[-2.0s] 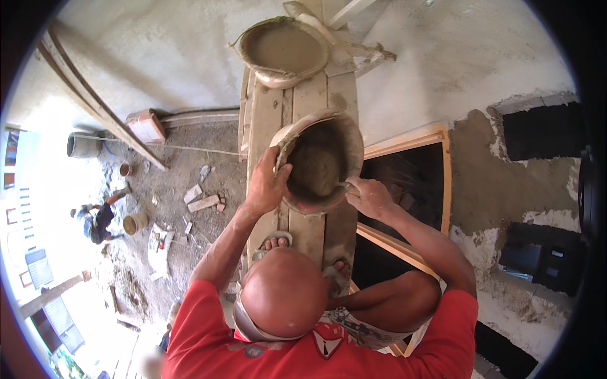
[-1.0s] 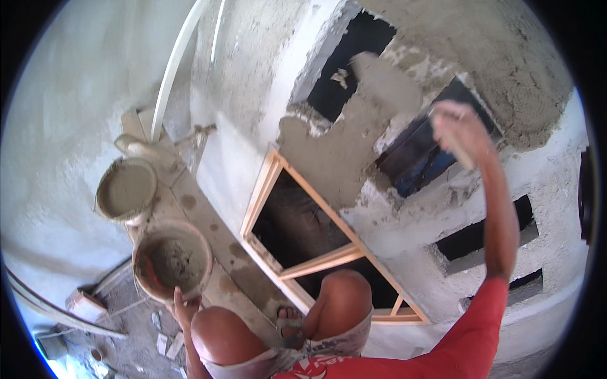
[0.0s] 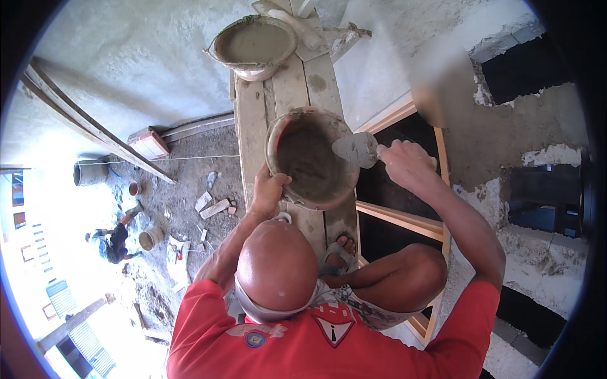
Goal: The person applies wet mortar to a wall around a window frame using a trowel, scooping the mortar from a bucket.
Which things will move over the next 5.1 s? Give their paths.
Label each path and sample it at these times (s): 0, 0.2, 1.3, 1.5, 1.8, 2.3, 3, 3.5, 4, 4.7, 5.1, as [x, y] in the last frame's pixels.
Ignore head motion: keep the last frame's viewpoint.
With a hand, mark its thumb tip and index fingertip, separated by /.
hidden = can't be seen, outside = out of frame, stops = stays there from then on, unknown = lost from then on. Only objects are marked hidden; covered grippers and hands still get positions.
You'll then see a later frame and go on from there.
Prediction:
mortar bucket: [312, 158] [325, 161] [328, 162] [325, 159] [317, 155] [322, 159] [319, 154] [319, 152] [340, 161] [370, 159] [386, 157]
trowel with wooden handle: [368, 151] [342, 168] [515, 230] [526, 195] hidden [495, 169] [553, 181] [554, 181] [427, 171] [369, 178] [426, 172]
left hand: [287, 179]/[285, 160] [300, 178]/[298, 155] [293, 164]/[302, 142] [289, 164]/[297, 140] [282, 161]/[287, 139] [286, 169]/[292, 146] [281, 165]/[288, 142] [281, 163]/[287, 144] [313, 163]/[316, 141] [340, 155]/[346, 131] [355, 153]/[364, 131]
right hand: [392, 160]/[389, 155] [365, 181]/[364, 173] [528, 273]/[538, 243] [542, 225]/[539, 214] unknown

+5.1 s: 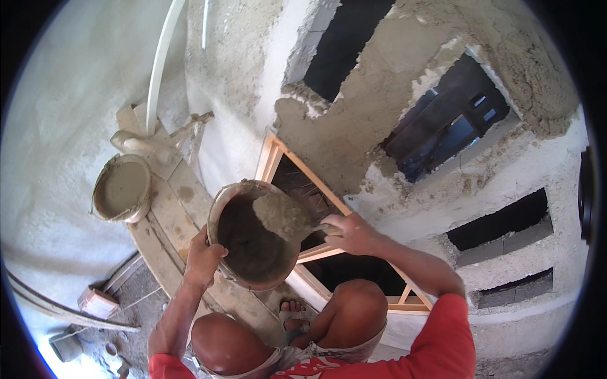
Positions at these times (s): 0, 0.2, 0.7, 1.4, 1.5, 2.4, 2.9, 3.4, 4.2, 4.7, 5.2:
mortar bucket: [252, 236] [253, 232] [251, 219] [250, 278] [249, 279] [264, 295] [285, 296] outside outside [111, 283] [154, 351]
trowel with wooden handle: [294, 221] [339, 206] [484, 71] [394, 123] [402, 118] hidden [526, 89] [417, 197] [484, 117] [490, 50] [485, 97]
left hand: [224, 252]/[223, 227] [224, 247]/[224, 221] [215, 241]/[214, 208] [204, 341]/[189, 282] [202, 345]/[186, 285] outside/[172, 306] outside/[150, 301] unknown
right hand: [328, 242]/[323, 224] [384, 230]/[380, 205] [515, 91]/[505, 86] [423, 141]/[420, 130] [427, 139]/[424, 128] unknown

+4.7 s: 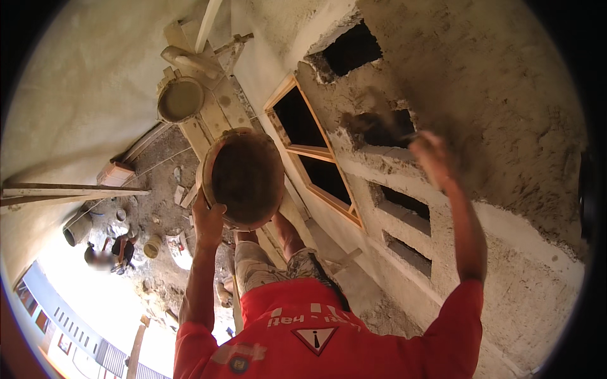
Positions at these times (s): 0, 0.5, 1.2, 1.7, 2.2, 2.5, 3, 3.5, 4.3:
mortar bucket: [243, 179] [248, 187] [251, 196] [254, 194] [254, 197] [250, 203] [265, 187] [291, 180] [305, 178]
trowel with wooden handle: [396, 129] [377, 145] [401, 120] [430, 125] [357, 145] [469, 97] [305, 171] [304, 195] [310, 191]
left hand: [221, 208]/[216, 184] [227, 218]/[221, 194] [232, 226]/[225, 199] [233, 223]/[228, 198] [234, 227]/[228, 200] [232, 232]/[224, 207] [246, 216]/[236, 186] [269, 206]/[258, 168] [279, 201]/[275, 174]
right hand: [413, 147]/[419, 137] [393, 171]/[397, 160] [406, 142]/[410, 134] [434, 152]/[445, 141] [392, 164]/[387, 143] [464, 127]/[473, 119] [337, 191]/[333, 179] [319, 205]/[317, 195] [325, 208]/[325, 193]

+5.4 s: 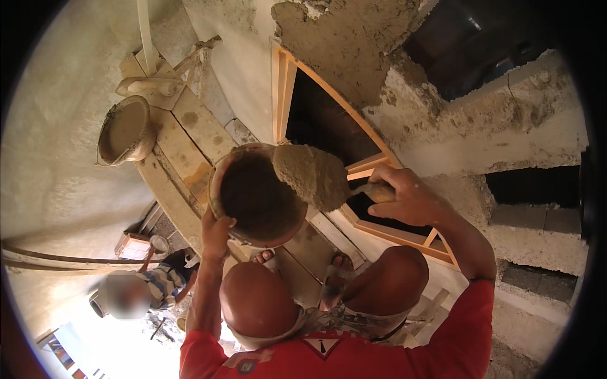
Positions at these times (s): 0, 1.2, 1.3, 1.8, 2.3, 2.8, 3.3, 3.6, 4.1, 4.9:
mortar bucket: [258, 195] [302, 200] [305, 200] [293, 201] [275, 212] [274, 214] [282, 214] stops
trowel with wooden handle: [325, 182] [321, 200] [316, 211] [310, 204] [333, 172] [434, 112] [351, 128] [361, 125] [407, 123] [409, 161]
left hand: [230, 220]/[227, 197] [273, 215]/[271, 184] [276, 214]/[273, 184] [262, 222]/[259, 196] [247, 236]/[244, 213] [246, 239]/[241, 215] [252, 239]/[247, 215] [250, 240]/[245, 214] stops
right hand: [373, 210]/[372, 183] [341, 209]/[336, 198] [333, 218]/[328, 207] [337, 222]/[336, 207] [390, 203]/[385, 174] [449, 152]/[449, 135] [360, 151]/[365, 140] [375, 145]/[379, 133] [418, 156]/[423, 143] [428, 180]/[427, 172]

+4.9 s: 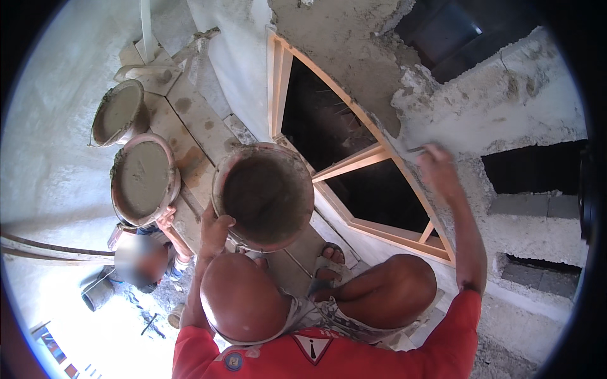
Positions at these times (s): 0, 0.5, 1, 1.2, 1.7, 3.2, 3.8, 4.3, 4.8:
mortar bucket: [263, 197] [273, 199] [280, 203] [275, 199] [272, 198] [273, 197] [278, 200] [272, 195] [269, 194]
trowel with wooden handle: [398, 144] [319, 182] [292, 206] [283, 215] [297, 199] [316, 187] [281, 214] [307, 195] [367, 170]
left hand: [229, 222]/[228, 198] [246, 212]/[242, 184] [260, 210]/[257, 178] [253, 208]/[249, 179] [241, 209]/[239, 181] [249, 203]/[246, 176] [257, 201]/[257, 172] [237, 203]/[236, 175] [233, 203]/[233, 175]
right hand: [419, 162]/[418, 155] [350, 201]/[344, 185] [313, 219]/[308, 208] [300, 226]/[297, 213] [323, 218]/[322, 205] [346, 205]/[341, 193] [298, 223]/[294, 213] [333, 219]/[334, 202] [402, 189]/[400, 176]

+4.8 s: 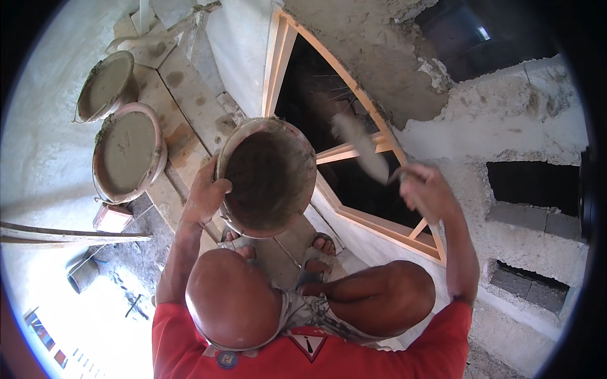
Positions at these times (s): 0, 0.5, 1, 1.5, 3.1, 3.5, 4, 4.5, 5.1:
trowel with wooden handle: [374, 161] [382, 170] [386, 132] [430, 147] [340, 103] [373, 118] [424, 141] [365, 172] [383, 140]
left hand: [226, 185]/[228, 155] [225, 184]/[227, 155] [223, 187]/[224, 158] [221, 185]/[221, 160] [215, 188]/[217, 158] [216, 187]/[219, 158] [215, 187]/[217, 157] [215, 187]/[214, 161] [213, 189]/[213, 160]
right hand: [409, 186]/[407, 171] [401, 191]/[403, 179] [396, 157]/[400, 149] [437, 177]/[443, 168] [348, 123]/[351, 124] [382, 140]/[383, 139] [435, 168]/[439, 163] [416, 207]/[418, 175] [389, 152]/[392, 148]

